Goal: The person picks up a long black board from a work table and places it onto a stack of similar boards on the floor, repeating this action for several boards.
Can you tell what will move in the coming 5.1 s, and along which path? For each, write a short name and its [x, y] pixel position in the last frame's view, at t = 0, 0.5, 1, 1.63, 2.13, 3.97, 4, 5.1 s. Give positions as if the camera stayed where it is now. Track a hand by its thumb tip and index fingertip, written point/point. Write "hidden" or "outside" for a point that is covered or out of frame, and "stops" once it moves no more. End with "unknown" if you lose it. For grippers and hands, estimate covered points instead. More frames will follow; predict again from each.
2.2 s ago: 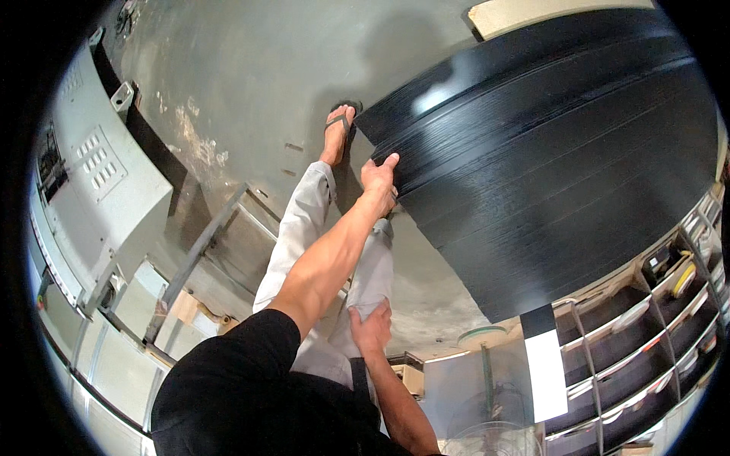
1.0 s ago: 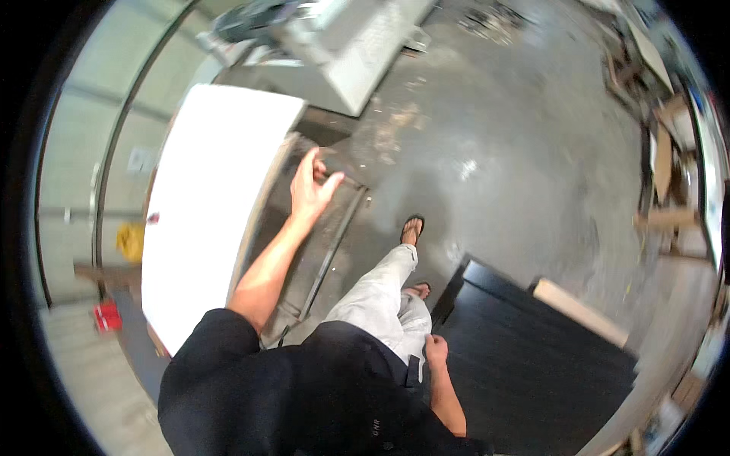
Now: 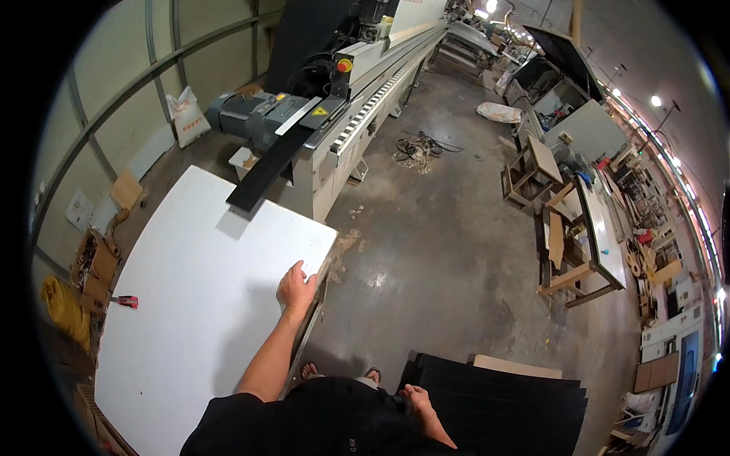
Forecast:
long black board: [274, 164] [274, 164] [245, 207] [223, 230] [219, 226] [203, 280] [201, 283] [430, 351]
left hand: [313, 278]/[301, 264] [309, 272]/[301, 261] [240, 247]/[215, 219] [244, 243]/[223, 211] [237, 247]/[215, 215] [204, 322]/[191, 282] [203, 327]/[189, 288] [315, 388]/[325, 353]
right hand: [406, 386]/[404, 388] [411, 398]/[408, 402] [411, 402]/[407, 407] [408, 406]/[406, 409] [404, 409]/[402, 413] [398, 382]/[396, 386] [397, 381]/[395, 384] [342, 357]/[336, 354]

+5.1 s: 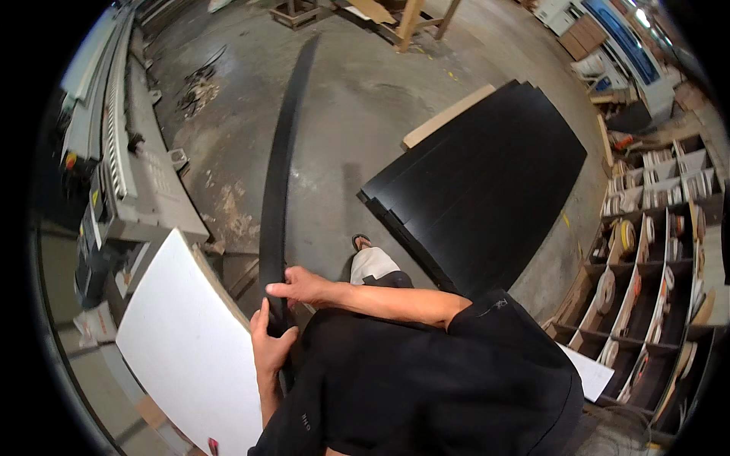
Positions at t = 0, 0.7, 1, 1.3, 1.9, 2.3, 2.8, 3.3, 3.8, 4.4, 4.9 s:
long black board: [274, 217] [421, 137] [434, 124] [433, 120] [419, 133] [417, 127] [414, 137] [428, 133] [451, 133] [441, 142] [431, 147]
left hand: [293, 332]/[265, 302] [204, 341]/[187, 333] [184, 333]/[180, 345] [194, 323]/[193, 335] [211, 343]/[212, 348] [197, 328]/[195, 330] [212, 339]/[208, 337] [251, 283]/[246, 278] [357, 230]/[348, 237] [382, 219]/[375, 228] [389, 218]/[375, 227]
right hand: [272, 290]/[272, 291] [421, 167]/[409, 171] [433, 163]/[424, 169] [422, 156]/[411, 163] [419, 171]/[411, 180] [408, 162]/[397, 173] [411, 178]/[399, 184] [407, 180]/[397, 184] [373, 289]/[389, 282] [369, 294]/[392, 284] [378, 297]/[399, 282]

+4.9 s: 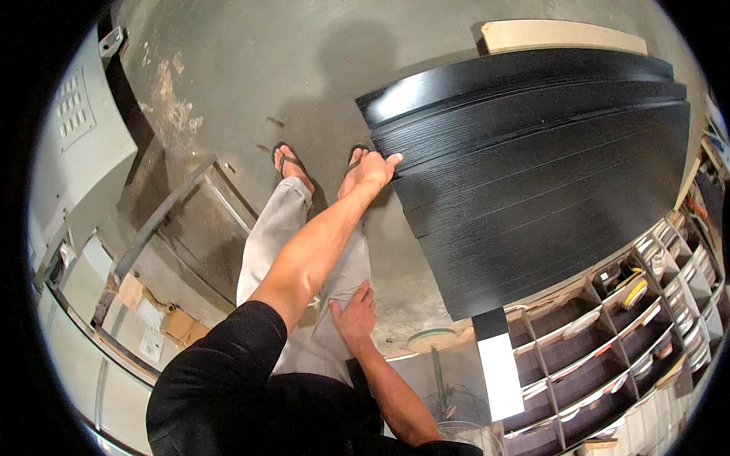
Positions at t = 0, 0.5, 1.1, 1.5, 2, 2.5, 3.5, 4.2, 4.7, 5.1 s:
long black board: [542, 107] [529, 107] [596, 176] stops
long black board: hidden hidden hidden hidden hidden [62, 335] [85, 341] [100, 352] [107, 357] [110, 357]
left hand: [400, 158]/[374, 157] [396, 159]/[376, 152] [428, 140]/[422, 116] [415, 149]/[400, 121] [183, 259]/[151, 239] [108, 345]/[104, 348] [102, 326]/[92, 333] [108, 331]/[96, 338] stops
right hand: [334, 303]/[371, 284] [341, 303]/[377, 281] [332, 303]/[370, 284] [338, 298]/[375, 279] [378, 267]/[389, 259] [417, 180]/[419, 174] [400, 238]/[403, 232] [386, 270]/[392, 263] [377, 280]/[382, 272] [377, 275]/[379, 271]

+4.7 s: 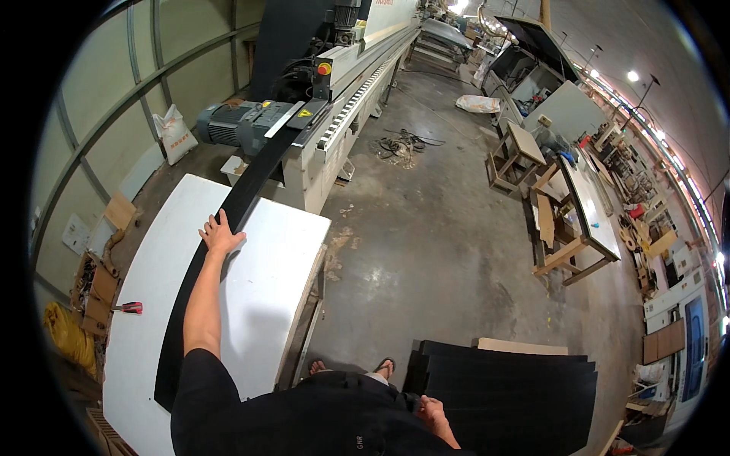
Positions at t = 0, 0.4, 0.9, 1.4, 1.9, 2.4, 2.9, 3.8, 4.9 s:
long black board: [226, 226] [222, 230] [210, 249] [209, 257] [201, 287] [249, 311] [367, 299] [480, 360] [495, 353]
left hand: [243, 238]/[220, 209] [243, 238]/[220, 209] [236, 248]/[217, 217] [212, 295]/[196, 257] [205, 359]/[184, 319] [251, 427]/[226, 394] [289, 375]/[287, 336] [196, 285]/[188, 269] [253, 288]/[247, 294]
right hand: [422, 397]/[420, 400] [422, 396]/[418, 399] [419, 393]/[417, 396] [409, 372]/[407, 376] [341, 310]/[339, 316] [261, 304]/[259, 306] [350, 310]/[339, 311] [485, 369]/[476, 363] [476, 359]/[468, 355]

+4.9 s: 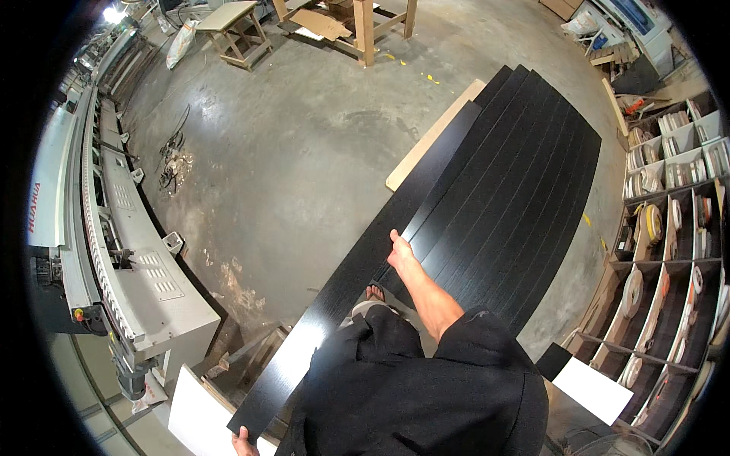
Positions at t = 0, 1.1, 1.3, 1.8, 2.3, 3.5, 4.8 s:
long black board: [370, 256] [411, 199] [412, 197] [419, 201] [418, 196] [440, 169] [440, 169]
left hand: [241, 433]/[248, 431] [350, 295]/[347, 301] [371, 284]/[364, 292] [372, 282]/[367, 292] [374, 273]/[361, 270] [329, 350]/[323, 350] [361, 388]/[356, 382]
right hand: [391, 230]/[382, 232] [376, 363]/[393, 356] [371, 372]/[393, 361] [369, 377]/[392, 364] [380, 373]/[399, 356] [390, 345]/[404, 333] outside

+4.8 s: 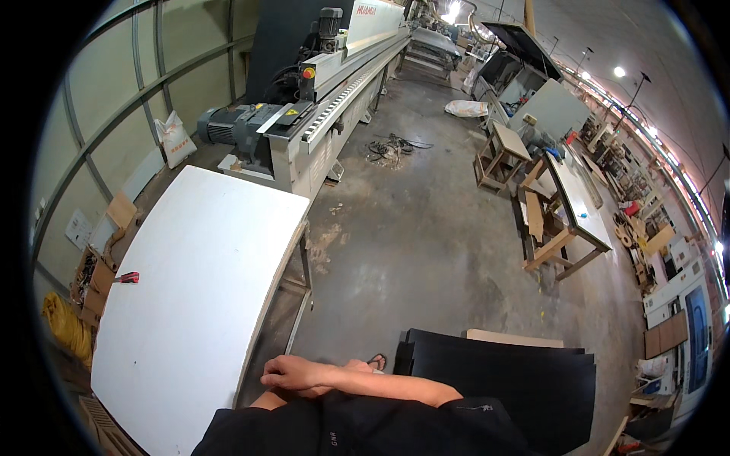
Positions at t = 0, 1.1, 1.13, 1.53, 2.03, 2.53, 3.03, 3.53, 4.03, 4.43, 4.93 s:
left hand: [350, 379]/[347, 373] [370, 368]/[367, 363] [371, 368]/[368, 363] [371, 364]/[367, 359] [408, 314]/[404, 293] [421, 323]/[422, 307] [424, 334]/[427, 319] [425, 335]/[427, 318] [428, 339]/[428, 319] [382, 308]/[376, 296] [232, 251]/[216, 233]
right hand: [267, 380]/[274, 383] [288, 370]/[292, 369] [290, 369]/[295, 368] [291, 375]/[297, 373] [394, 249]/[389, 251] [391, 252]/[386, 255] [389, 255]/[384, 257] [388, 262]/[383, 265] [383, 266]/[379, 269] [380, 272]/[376, 276] [426, 336]/[424, 338]

